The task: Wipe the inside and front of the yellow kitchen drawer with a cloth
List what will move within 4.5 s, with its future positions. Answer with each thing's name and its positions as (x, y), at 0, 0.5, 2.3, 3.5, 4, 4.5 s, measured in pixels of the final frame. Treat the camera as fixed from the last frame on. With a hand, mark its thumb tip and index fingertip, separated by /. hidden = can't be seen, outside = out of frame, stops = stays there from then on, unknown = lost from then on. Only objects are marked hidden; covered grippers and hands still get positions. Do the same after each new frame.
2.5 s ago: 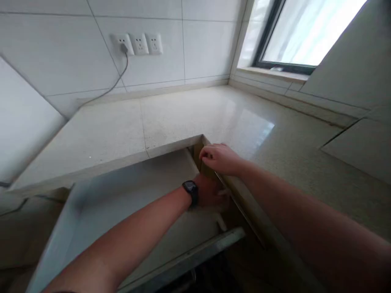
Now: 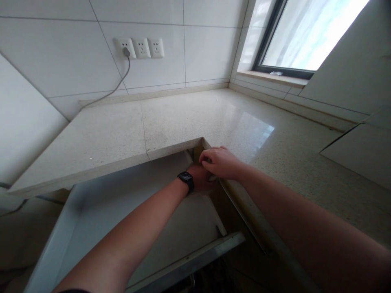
white patterned cleaning cloth: (212, 179) (224, 202) (214, 183) (185, 198) (141, 217) (132, 236)
left hand: (216, 183)/(217, 174) (231, 208)/(220, 201) (219, 187)/(215, 182) (189, 206)/(181, 198) (154, 261)/(163, 232) outside/(92, 282)
right hand: (204, 163)/(201, 163) (203, 163)/(201, 163) (203, 163)/(201, 163) (203, 163)/(201, 163) (173, 207)/(165, 199) (121, 250)/(123, 216)

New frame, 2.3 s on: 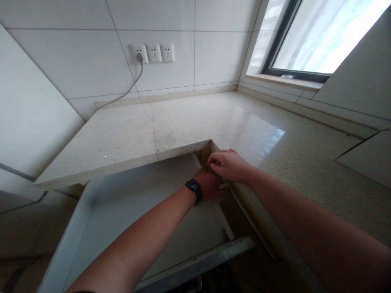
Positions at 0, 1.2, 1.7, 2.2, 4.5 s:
white patterned cleaning cloth: (221, 186) (192, 199) (150, 215) (140, 233) (142, 229)
left hand: (226, 190)/(222, 185) (196, 207)/(188, 199) (162, 260)/(170, 232) (93, 292)/(104, 274) unknown
right hand: (212, 165)/(210, 165) (211, 165)/(209, 166) (181, 207)/(173, 199) (130, 246)/(132, 213) (148, 241)/(129, 217)

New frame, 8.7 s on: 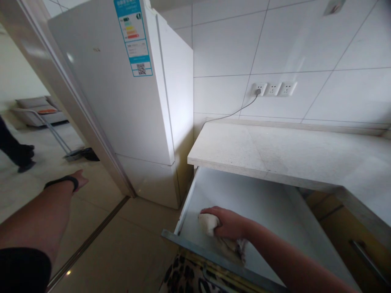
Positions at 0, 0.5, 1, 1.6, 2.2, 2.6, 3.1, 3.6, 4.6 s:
white patterned cleaning cloth: (220, 234) (216, 243) (215, 242) (217, 243) (210, 243) (214, 243) (215, 244) stops
right hand: (219, 236)/(202, 216) (211, 249)/(196, 237) (210, 247)/(197, 238) (212, 248)/(199, 240) (205, 245)/(194, 238) (208, 245)/(197, 242) (210, 247)/(200, 245) (209, 248)/(198, 246) (211, 249)/(200, 248)

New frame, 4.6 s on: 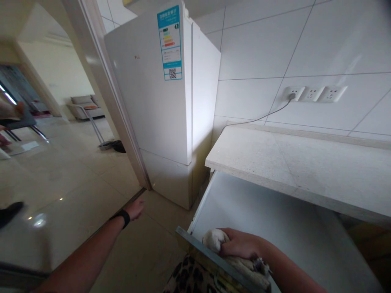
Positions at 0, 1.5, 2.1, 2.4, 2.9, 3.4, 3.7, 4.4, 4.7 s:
white patterned cleaning cloth: (231, 255) (234, 255) (213, 246) (223, 214) (221, 221) (201, 218) (209, 199) (204, 212) (206, 200)
left hand: (143, 205)/(144, 202) (145, 169)/(143, 172) (184, 211)/(190, 214) (188, 221)/(189, 230) stops
right hand: (224, 256)/(213, 253) (228, 255)/(217, 250) (216, 257)/(202, 236) (225, 219)/(214, 200) (223, 227)/(210, 206) (202, 228)/(189, 205) (210, 206)/(200, 188) (205, 218)/(194, 199) (205, 205)/(198, 190)

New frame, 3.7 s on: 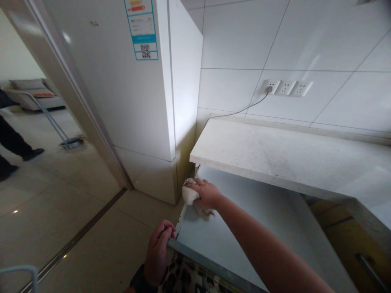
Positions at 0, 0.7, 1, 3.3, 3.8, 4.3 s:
white patterned cleaning cloth: (194, 197) (189, 211) (191, 198) (216, 266) outside (256, 276)
right hand: (196, 203)/(185, 186) (191, 218)/(179, 199) (191, 204)/(183, 188) outside/(200, 243) outside/(367, 279) outside/(243, 248)

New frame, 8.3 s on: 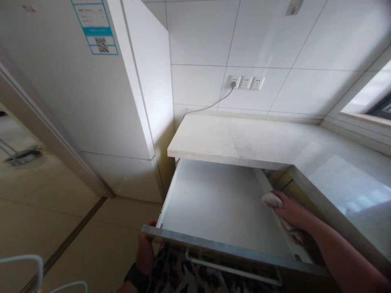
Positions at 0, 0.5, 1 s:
white patterned cleaning cloth: hidden (290, 229) (284, 222)

